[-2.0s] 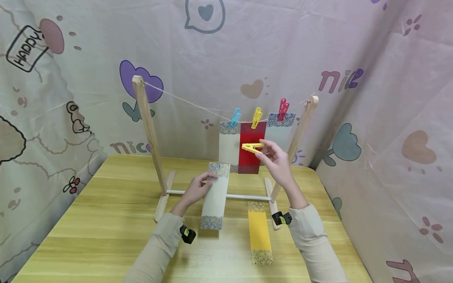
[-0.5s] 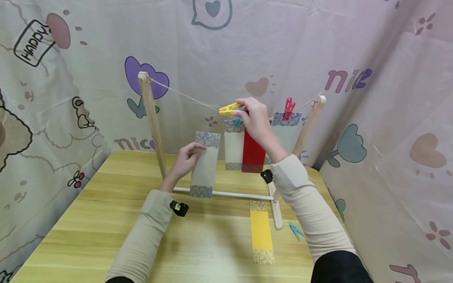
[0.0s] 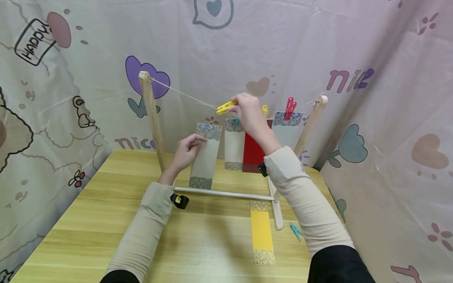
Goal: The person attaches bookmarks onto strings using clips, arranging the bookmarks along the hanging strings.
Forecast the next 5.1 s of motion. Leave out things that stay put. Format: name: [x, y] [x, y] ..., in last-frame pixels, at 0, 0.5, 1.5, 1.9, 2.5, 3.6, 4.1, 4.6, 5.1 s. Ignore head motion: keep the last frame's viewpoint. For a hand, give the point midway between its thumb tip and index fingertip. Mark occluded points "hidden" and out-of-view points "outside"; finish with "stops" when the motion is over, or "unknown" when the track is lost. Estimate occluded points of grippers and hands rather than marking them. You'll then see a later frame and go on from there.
cream bookmark with patterned ends: [205, 156] [205, 152] [201, 148] [201, 146] [212, 142] stops
yellow clothespin: [226, 107] [221, 112] [215, 114] stops
left hand: [197, 143] [198, 140] [197, 134] [197, 136] [192, 141] [200, 162] [208, 172] [225, 185] [240, 195]
right hand: [224, 104] [220, 108] [213, 111] [214, 108] [242, 119] [278, 163] [287, 180] [292, 200] [291, 217]

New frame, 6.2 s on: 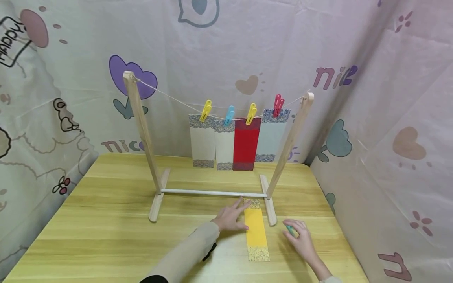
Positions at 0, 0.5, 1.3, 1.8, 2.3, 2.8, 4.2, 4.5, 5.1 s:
yellow bookmark with patterned ends: [256, 228] [255, 227] [252, 230] [250, 231] [247, 234] [247, 234] [246, 236] [246, 234] [246, 232]
blue clothespin: [290, 229] [290, 226] [289, 227] [290, 227] [290, 227] [290, 226] [291, 227] [292, 225] [291, 217]
right hand: [281, 230] [287, 230] [289, 232] [290, 233] [290, 234] [289, 233] [289, 233] [289, 230] [290, 220]

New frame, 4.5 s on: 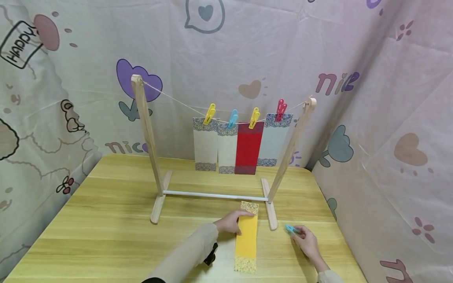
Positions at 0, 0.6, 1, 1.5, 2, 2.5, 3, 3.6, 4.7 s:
yellow bookmark with patterned ends: [247, 237] [248, 235] [249, 232] [247, 226] [242, 225] [235, 215] [227, 208] [214, 198] [197, 184]
blue clothespin: [293, 230] [292, 221] [290, 217] [289, 208] [285, 204] [278, 199] [270, 191] [260, 179] [239, 144]
left hand: [243, 229] [246, 220] [247, 215] [243, 211] [240, 209] [231, 201] [222, 195] [208, 184] [188, 170]
right hand: [290, 235] [291, 224] [289, 220] [289, 212] [285, 208] [277, 202] [270, 193] [262, 180] [240, 142]

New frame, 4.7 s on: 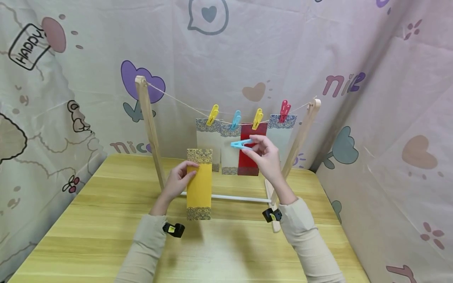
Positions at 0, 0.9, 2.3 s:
yellow bookmark with patterned ends: [200, 185] [188, 168] [181, 154]
blue clothespin: [241, 145] [223, 113] [194, 104]
left hand: [191, 170] [178, 152] [171, 139]
right hand: [243, 143] [222, 111] [195, 100]

